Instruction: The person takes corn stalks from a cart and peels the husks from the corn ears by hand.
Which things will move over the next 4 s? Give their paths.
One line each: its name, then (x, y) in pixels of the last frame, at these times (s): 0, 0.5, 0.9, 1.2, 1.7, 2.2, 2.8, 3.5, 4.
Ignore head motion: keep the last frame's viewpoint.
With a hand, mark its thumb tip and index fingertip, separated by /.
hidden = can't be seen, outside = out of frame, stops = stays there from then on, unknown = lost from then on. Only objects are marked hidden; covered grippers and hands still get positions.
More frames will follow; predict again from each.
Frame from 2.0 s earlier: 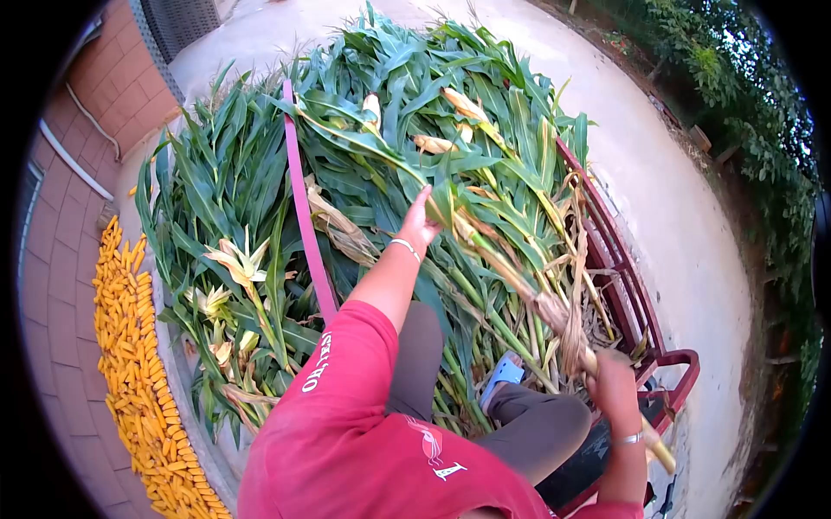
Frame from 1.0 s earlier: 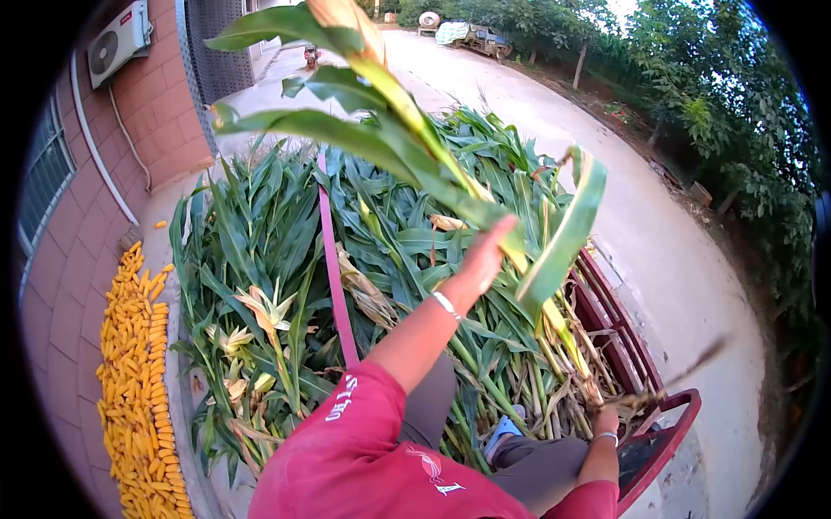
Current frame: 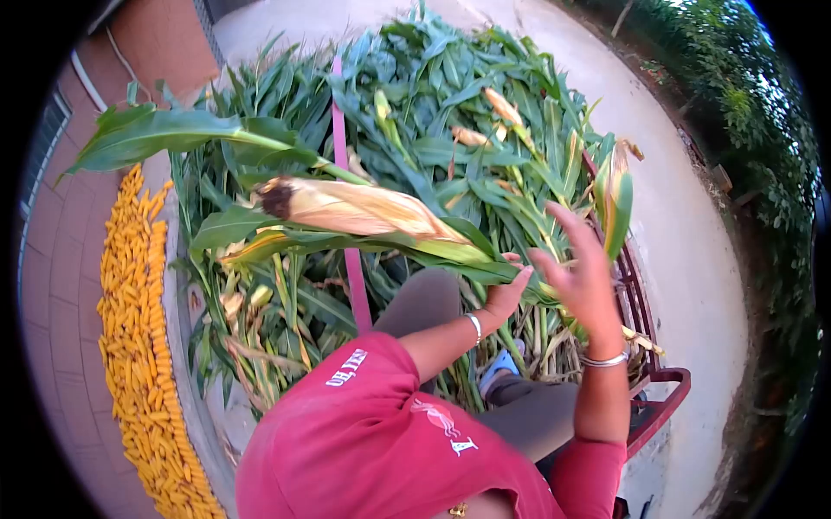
leafy corn stalk: (491, 263) (417, 284) (448, 280) (458, 301) (466, 311) stops
ear of corn: (357, 210) (361, 232) (432, 247) (428, 252) (411, 249) (408, 251) (407, 252) (411, 249) (411, 257)
left hand: (530, 271)/(519, 260) (512, 346)/(517, 329) (362, 228)/(369, 223) (394, 209)/(411, 217) (368, 213)/(384, 222) (387, 238)/(377, 231) (389, 274)/(383, 269) (390, 251)/(386, 246) (388, 270)/(385, 259)
right hand: (537, 254)/(554, 206) (375, 263)/(379, 229) (438, 281)/(437, 243) (438, 293)/(438, 253) (422, 288)/(419, 255) (419, 287)/(417, 255) (416, 285)/(418, 253) (402, 243)/(389, 215) (394, 232)/(391, 225)

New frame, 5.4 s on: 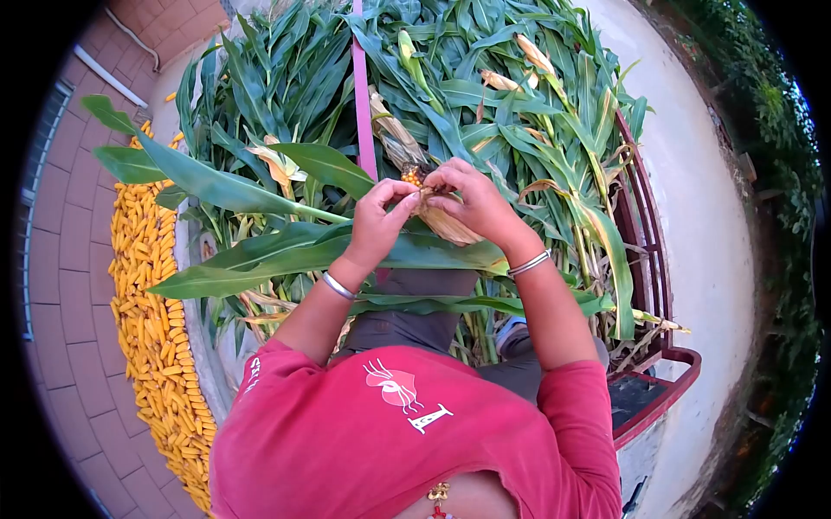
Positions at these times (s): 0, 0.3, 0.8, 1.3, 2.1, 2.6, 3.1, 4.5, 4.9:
leafy corn stalk: (493, 263) (493, 263) (493, 263) (493, 263) (493, 263) (493, 263) (476, 238) (520, 288) (520, 288)
ear of corn: (439, 208) (442, 213) (440, 204) (442, 205) (438, 203) (437, 200) (381, 166) (495, 226) (481, 217)
left hand: (416, 199)/(415, 196) (423, 208)/(415, 201) (432, 226)/(425, 198) (422, 232)/(424, 226) (401, 205)/(391, 189) (456, 189)/(424, 168) (383, 133)/(356, 136) (498, 188)/(485, 173) (496, 195)/(477, 173)
right hand: (436, 198)/(434, 186) (434, 200)/(433, 191) (446, 192)/(447, 186) (507, 199)/(503, 201) (480, 185)/(458, 191) (505, 185)/(490, 196) (428, 131)/(406, 143) (554, 320)/(541, 326) (492, 277)/(498, 229)

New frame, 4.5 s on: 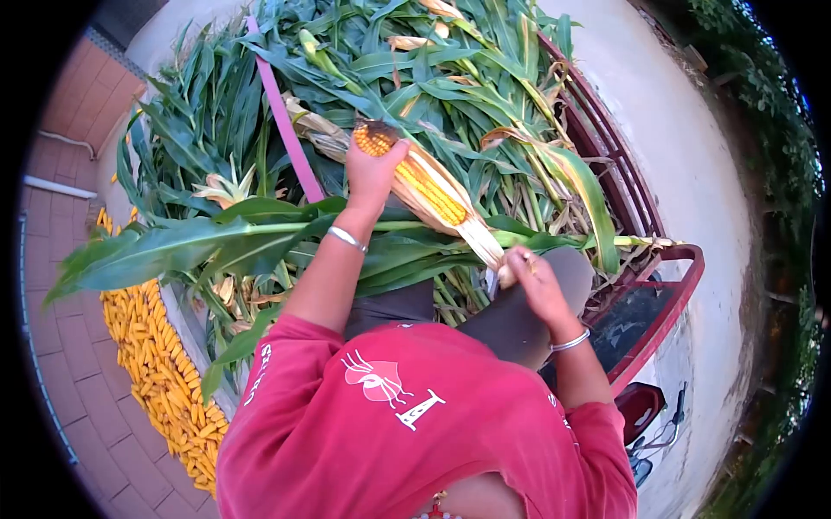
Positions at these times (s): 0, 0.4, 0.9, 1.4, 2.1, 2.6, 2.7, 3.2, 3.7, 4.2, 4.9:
leafy corn stalk: (467, 234) (467, 234) (433, 251) (429, 262) (429, 255) (441, 252) (442, 253) (450, 225) (494, 225) stops
ear of corn: (415, 178) (401, 175) (356, 192) (366, 196) (378, 184) (441, 187) (436, 178) (338, 112) (514, 138) (556, 148) (591, 127)
bunch of pale corn husks: hidden hidden hidden hidden hidden hidden hidden hidden hidden (478, 212) (514, 166)
left hand: (408, 140)/(391, 131) (400, 147)/(375, 133) (349, 143)/(339, 139) (354, 136)/(359, 146) (387, 137)/(377, 126) (488, 179)/(478, 139) (481, 158)/(467, 122) (337, 43)/(319, 32) (582, 135)/(568, 75) (525, 80)/(536, 89) (484, 146)/(499, 165)
right hand: (512, 253)/(502, 263) (437, 230)/(431, 181) (387, 249)/(393, 216) (389, 246)/(409, 227) (387, 250)/(397, 227) (388, 250)/(392, 222) (388, 250)/(393, 225) (403, 240)/(412, 190) (454, 177)/(487, 126) (511, 170)/(532, 131) (622, 104)/(613, 103)

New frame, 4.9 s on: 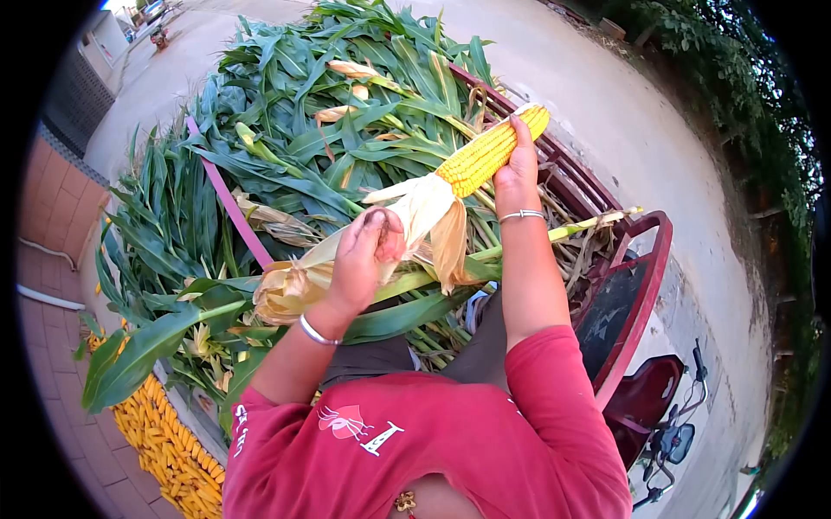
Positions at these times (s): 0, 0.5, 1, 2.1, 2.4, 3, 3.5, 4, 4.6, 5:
ear of corn: (493, 151) (540, 129) (517, 133) (435, 234) (428, 213) (454, 215) (407, 222) (409, 252) (389, 224) (418, 246)
bunch of pale corn husks: (422, 218) (401, 172) (390, 194) (286, 203) (307, 104) (416, 45) (363, 72) (369, 75) (383, 53) (373, 85)
left hand: (380, 214)/(398, 226) (445, 203)/(422, 128) (455, 196)/(438, 140) (381, 220)/(389, 188) (380, 183)/(388, 142) (406, 216)/(409, 195) (345, 114)/(377, 129) (341, 100)/(370, 144) (280, 77)/(298, 93) (335, 136)/(392, 132)
right hand: (515, 118)/(508, 119) (534, 112)/(549, 100) (537, 116)/(544, 84) (443, 242)/(440, 171) (427, 246)/(432, 208) (438, 246)/(430, 211) (410, 247)/(411, 213) (437, 285)/(402, 268) (419, 256)/(372, 238) (439, 288)/(417, 253)

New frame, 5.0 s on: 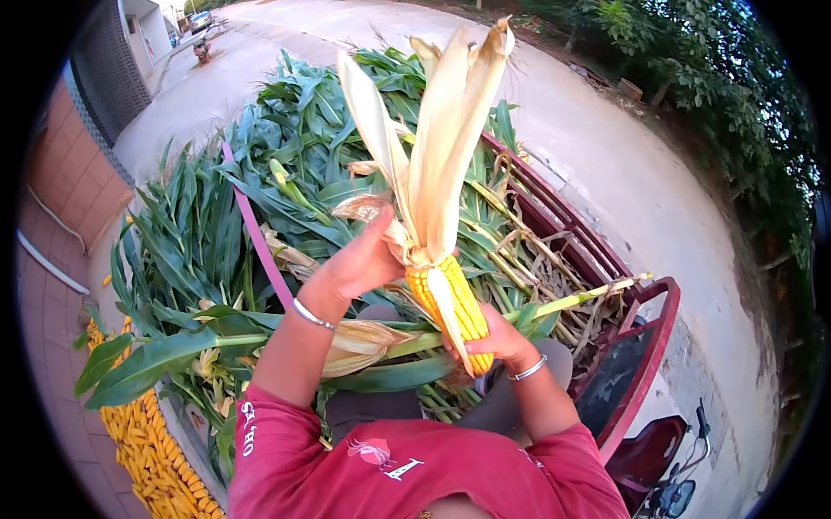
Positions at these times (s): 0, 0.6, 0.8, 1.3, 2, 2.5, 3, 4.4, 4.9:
ear of corn: (452, 311) (450, 327) (455, 319) (461, 327) (397, 284) (372, 299) (439, 293) (462, 313) (426, 349)
bunch of pale corn husks: (426, 162) (411, 164) (374, 157) (403, 158) (330, 142) (385, 114) (245, 402) hidden hidden
left hand: (393, 207)/(439, 207) (447, 209)/(427, 249) (420, 185)/(415, 228) (444, 206)/(429, 239) (370, 157)/(375, 177) (377, 154)/(370, 147) (221, 433)/(212, 403) (310, 195)/(314, 177) (381, 335)/(405, 303)
right hand: (465, 349)/(446, 315) (481, 356)/(450, 332) (483, 346)/(451, 325) (493, 350)/(460, 334) (385, 303)/(392, 285) (366, 317)/(371, 298) (462, 308)/(420, 304) (468, 346)/(477, 326) (434, 370)/(415, 350)

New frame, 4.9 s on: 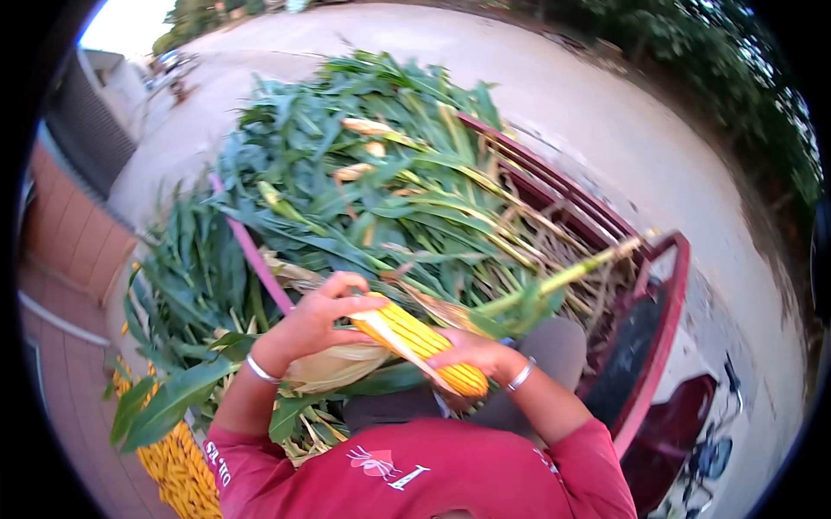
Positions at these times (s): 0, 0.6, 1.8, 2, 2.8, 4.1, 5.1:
leafy corn stalk: (405, 357) (405, 357) (405, 357) (405, 357) (267, 297) (113, 264) (116, 388)
ear of corn: (418, 346) (381, 334) (113, 439) (120, 496) hidden hidden hidden
left hand: (369, 339)/(386, 303) (279, 258)/(290, 264) (120, 447)/(121, 436) (130, 481)/(134, 475) (406, 372)/(396, 330) unknown
right hand: (429, 366)/(411, 348) (397, 359)/(382, 344) (401, 329)/(384, 327) (438, 310)/(434, 307) (305, 300)/(318, 278) (254, 199)/(249, 174) (454, 259)/(458, 235)

